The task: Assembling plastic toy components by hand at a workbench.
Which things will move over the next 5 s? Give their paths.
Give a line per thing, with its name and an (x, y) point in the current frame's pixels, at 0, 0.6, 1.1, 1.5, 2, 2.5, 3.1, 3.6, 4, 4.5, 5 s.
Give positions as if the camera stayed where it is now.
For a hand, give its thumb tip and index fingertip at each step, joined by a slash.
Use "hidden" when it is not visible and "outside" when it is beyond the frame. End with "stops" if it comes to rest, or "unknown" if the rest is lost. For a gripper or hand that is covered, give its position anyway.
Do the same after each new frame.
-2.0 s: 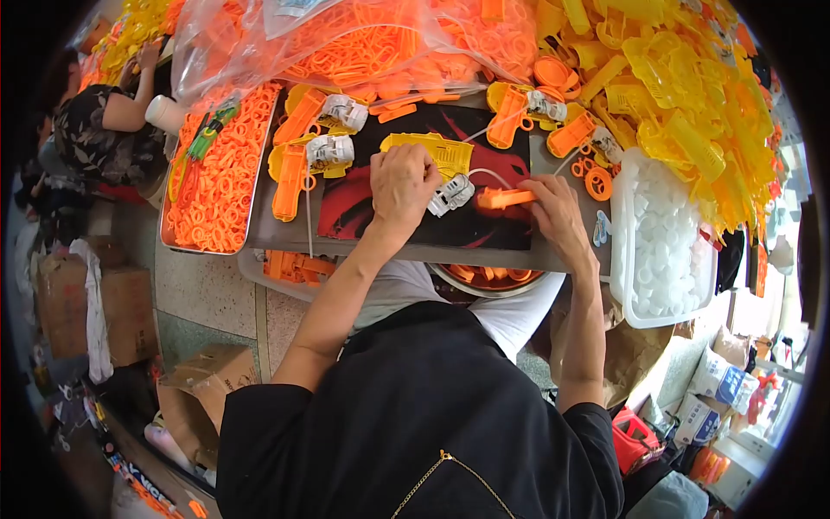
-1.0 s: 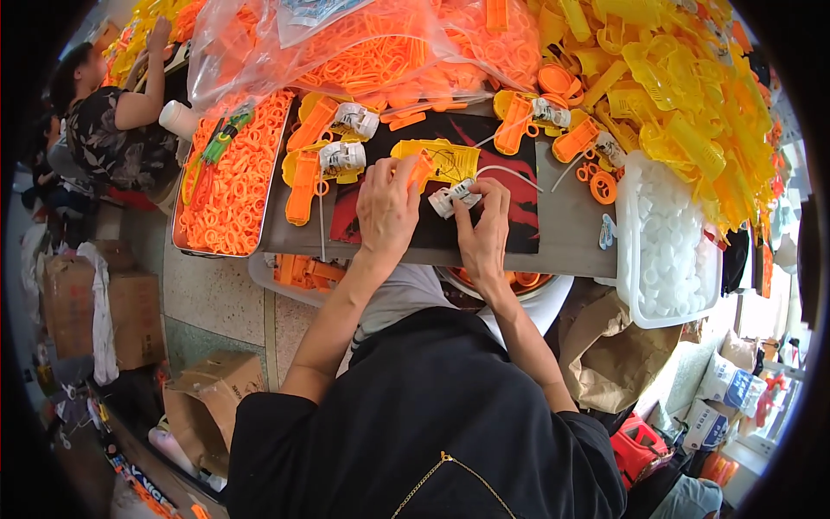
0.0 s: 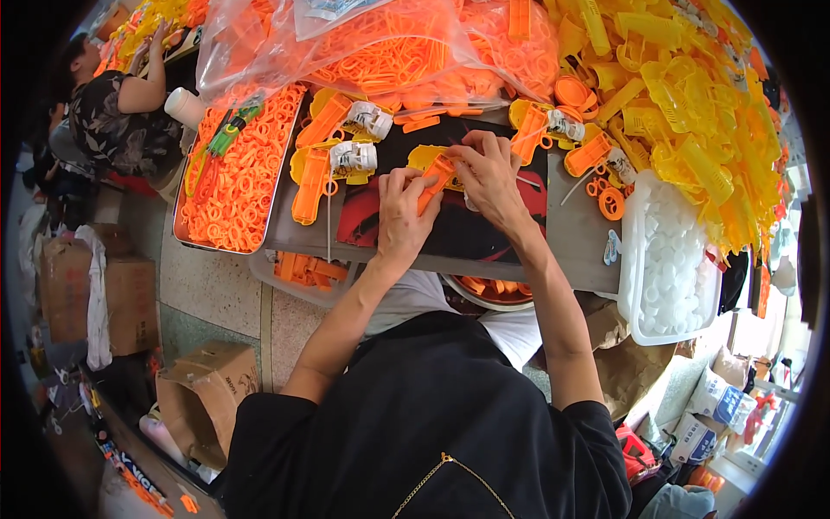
yellow toy gun shell: (428, 161) (453, 165) (461, 171) (484, 184) (482, 184) (500, 204) (517, 197) (504, 190) (499, 194) (514, 201) (526, 196)
orange toy gun grip piece: (434, 180) (432, 176) (433, 177) (450, 181) (444, 180) hidden hidden hidden hidden (419, 204) (424, 193)
white pump mechanism with tube: (473, 195) (470, 204) (474, 199) (496, 194) (487, 187) (496, 173) (472, 166) (475, 160) stops
left hand: (436, 196)/(432, 179) (435, 190)/(432, 175) (429, 192)/(433, 179) (459, 187)/(460, 177) (458, 193)/(457, 183) (471, 179)/(493, 154) (461, 178)/(472, 149) (465, 175)/(472, 144) (465, 175)/(477, 147) (460, 173)/(471, 143) (458, 165)/(481, 141)
right hand: (457, 164)/(453, 157) (467, 179)/(462, 171) (473, 196)/(474, 171) (492, 208)/(486, 179) (503, 167)/(499, 188) (491, 181)/(509, 185) (457, 238)/(460, 235) (461, 185)/(471, 177) (464, 188)/(472, 172) (472, 205)/(498, 150) (469, 192)/(504, 135)

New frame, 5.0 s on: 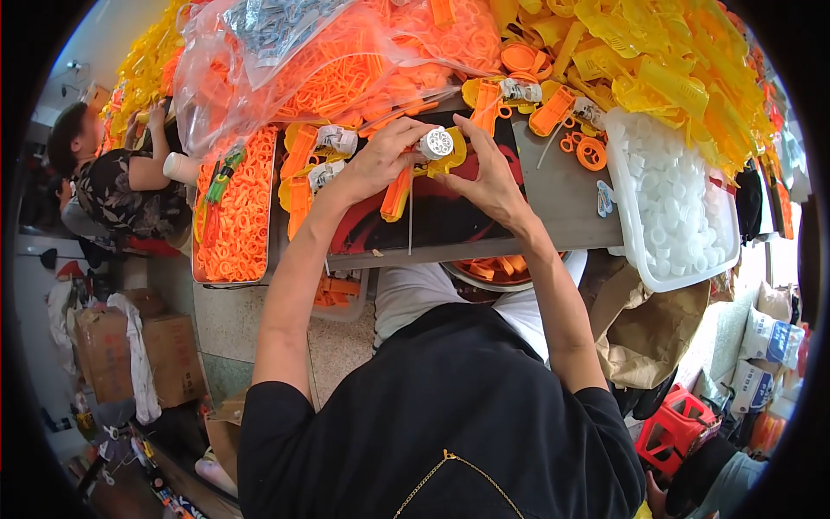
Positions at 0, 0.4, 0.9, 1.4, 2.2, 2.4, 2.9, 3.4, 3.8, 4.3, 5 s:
yellow toy gun shell: (444, 158) (442, 158) (437, 189) (428, 170) (436, 175) (432, 172) (430, 170) (431, 169) (431, 175) (424, 180) (410, 163)
orange toy gun grip piece: (397, 192) (391, 198) (409, 187) (407, 179) (417, 198) (419, 201) (421, 209) (423, 213) (409, 208) (404, 173) (404, 177)
white pump mechanism with tube: (436, 144) (441, 142) (443, 177) (445, 162) (452, 164) (453, 164) (455, 165) (457, 165) (453, 168) (432, 167) (432, 163)
small orange trigger ring: (568, 143) (568, 143) (568, 143) (521, 158) (465, 200) (430, 192) (433, 188) (437, 190) (423, 196) (410, 196) hidden
left hand: (422, 157)/(436, 130) (422, 157)/(437, 128) (431, 186)/(443, 160) (430, 193)/(409, 167) (423, 180)/(413, 175) (423, 179)/(412, 175) (433, 180)/(415, 174) (436, 183)/(417, 176) (425, 179)/(410, 168) (424, 174)/(415, 165) (422, 186)/(428, 168)
right hand: (438, 180)/(456, 117) (429, 176)/(458, 115) (475, 189)/(483, 161) (523, 167)/(522, 171) (468, 217)/(468, 199) (440, 212)/(436, 195) (454, 216)/(436, 195) (458, 218)/(440, 195) (440, 227)/(425, 199) (445, 186)/(439, 159) (438, 180)/(439, 160)

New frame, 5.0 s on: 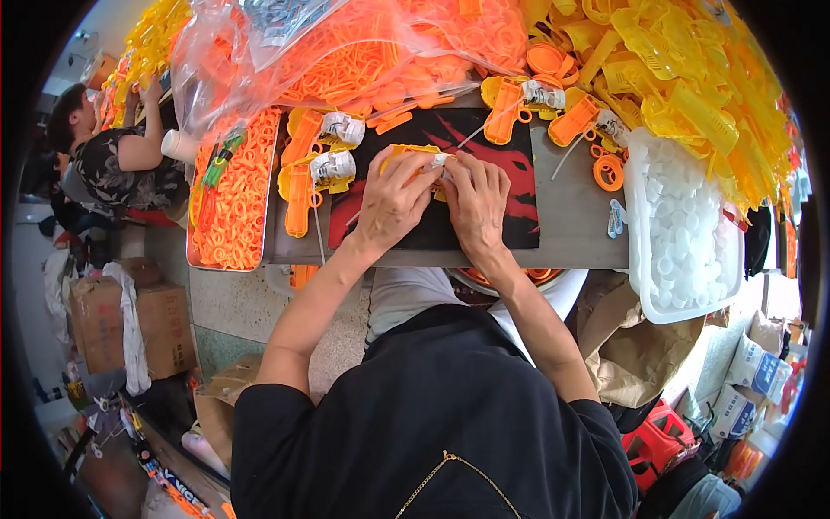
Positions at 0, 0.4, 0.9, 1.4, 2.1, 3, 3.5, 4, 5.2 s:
yellow toy gun shell: (418, 161) (410, 172) (430, 120) (437, 103) (439, 104) (442, 109) (433, 104) (444, 140) (444, 140)
orange toy gun grip piece: (410, 175) (399, 177) (418, 124) (430, 108) (431, 109) (432, 113) (427, 107) (492, 147) (492, 147)
white pump mechanism with tube: (441, 163) (443, 173) (457, 112) (465, 95) (465, 98) (467, 100) (463, 90) (465, 108) (465, 108)
yellow toy gun shell: hidden hidden hidden hidden hidden hidden hidden (407, 209) (400, 161)
left hand: (429, 186)/(436, 168) (419, 208)/(432, 174) (431, 154)/(448, 117) (441, 155)/(457, 125) (443, 165)/(452, 134) (448, 168)/(455, 137) (451, 151)/(456, 122) (413, 256)/(410, 235) (382, 253)/(385, 236)
right hand: (446, 181)/(448, 161) (468, 140)/(484, 112) (506, 151)/(513, 115) (574, 104)/(585, 82) (684, 43)/(695, 49) outside unknown

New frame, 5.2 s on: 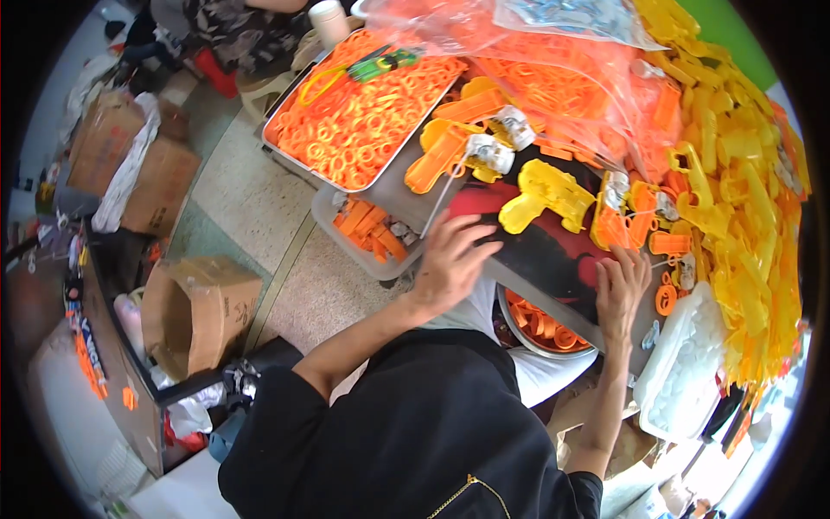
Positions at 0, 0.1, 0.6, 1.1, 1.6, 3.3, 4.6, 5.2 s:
yellow toy gun shell: (547, 195) (547, 195) (547, 195) (547, 195) (547, 195) (547, 195) (553, 198) (559, 207)
orange toy gun grip piece: (664, 106) (664, 106) (664, 106) (664, 106) (671, 129) (592, 295) (625, 295) (625, 295)
white pump mechanism with tube: (647, 70) (647, 70) (647, 70) (666, 80) (692, 96) (622, 277) (581, 266) (581, 266)
left hand: (480, 258)/(497, 246) (452, 245)/(470, 236) (478, 107)/(492, 102) (635, 69)/(633, 67) (666, 95)/(687, 78) (593, 266)/(607, 280) (536, 198)/(542, 179) (543, 204)/(550, 186)
right hand: (602, 266)/(608, 263) (591, 261)/(594, 258) (543, 240)/(549, 234) (542, 243)/(550, 237) (610, 239)/(619, 237) (668, 270)/(651, 266) (561, 223)/(565, 224) (562, 224)/(566, 228)

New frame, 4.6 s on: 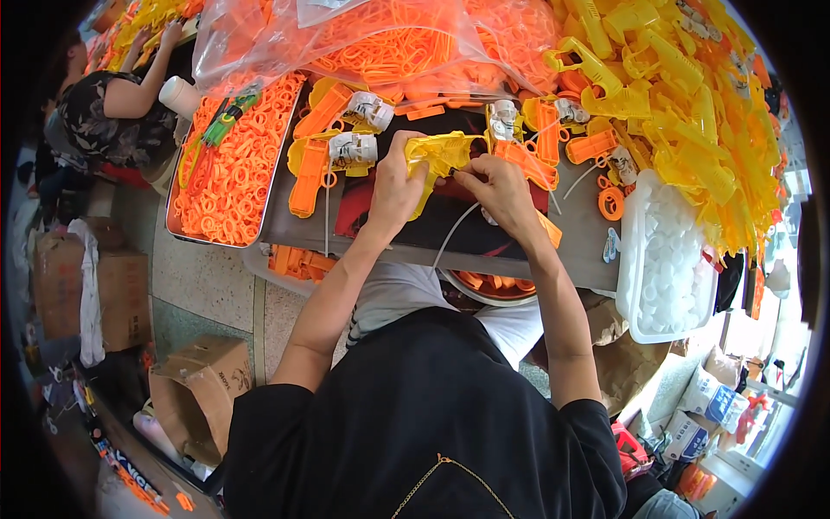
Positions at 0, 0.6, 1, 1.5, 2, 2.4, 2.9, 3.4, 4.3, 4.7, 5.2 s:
yellow toy gun shell: (437, 157) (446, 163) (430, 149) (439, 149) (430, 154) (435, 145) (438, 155) (425, 152) (417, 146) (428, 153) (430, 159)
orange toy gun grip piece: (547, 230) (547, 230) (547, 230) (518, 208) (502, 154) (438, 158) (430, 162) (419, 168) stops
white pump mechanism with tube: (492, 214) (492, 214) (492, 214) (492, 214) (492, 214) (483, 175) (477, 168) (471, 162) (460, 174) (460, 162) (464, 165)
left hand: (425, 163)/(422, 143) (432, 167)/(430, 147) (436, 173)/(433, 161) (443, 161)/(434, 162) (465, 166)/(463, 170) (453, 170)/(439, 142) (465, 189)/(444, 165) (427, 187)/(412, 155) (417, 187)/(410, 155) (419, 177)/(412, 144) (412, 184)/(406, 152)
right hand: (459, 177)/(466, 175) (461, 176)/(470, 178) (448, 165)/(459, 152) (522, 228)/(537, 205) (520, 169)/(528, 147) (484, 183)/(505, 152) (486, 170)/(481, 147) (474, 169)/(483, 157) (445, 158)/(434, 143) (464, 167)/(456, 141) (480, 184)/(480, 150)

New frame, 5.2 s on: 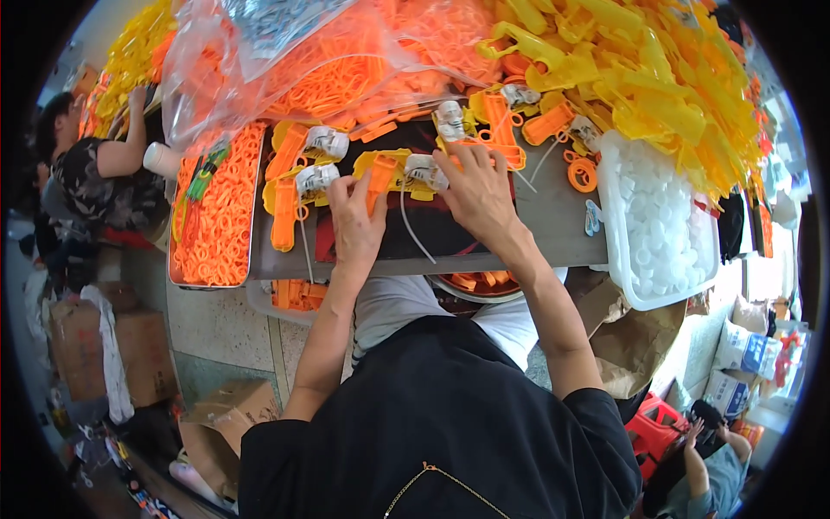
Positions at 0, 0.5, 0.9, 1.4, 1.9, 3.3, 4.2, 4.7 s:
yellow toy gun shell: (393, 171) (405, 175) (417, 179) (404, 183) (422, 180) (415, 176) (405, 183) (397, 181)
orange toy gun grip piece: (380, 179) (383, 192) (378, 208) (378, 223) (379, 223) (358, 215) (373, 194) (381, 183)
small orange trigger ring: (571, 156) (571, 156) (571, 156) (571, 156) (571, 156) (571, 156) (512, 196) (472, 224)
left hand: (384, 198)/(372, 170) (389, 175)/(382, 141) (404, 175)/(407, 141) (403, 178)/(413, 146) (406, 175)/(415, 145) (404, 174)/(416, 146) (417, 202)/(411, 164) (386, 194)/(381, 181)
right hand: (447, 185)/(439, 152) (455, 185)/(449, 153) (434, 180)/(438, 155) (412, 187)/(415, 173) (429, 193)/(434, 156) (413, 192)/(435, 140) (567, 159)/(567, 160) (474, 235)/(478, 226)

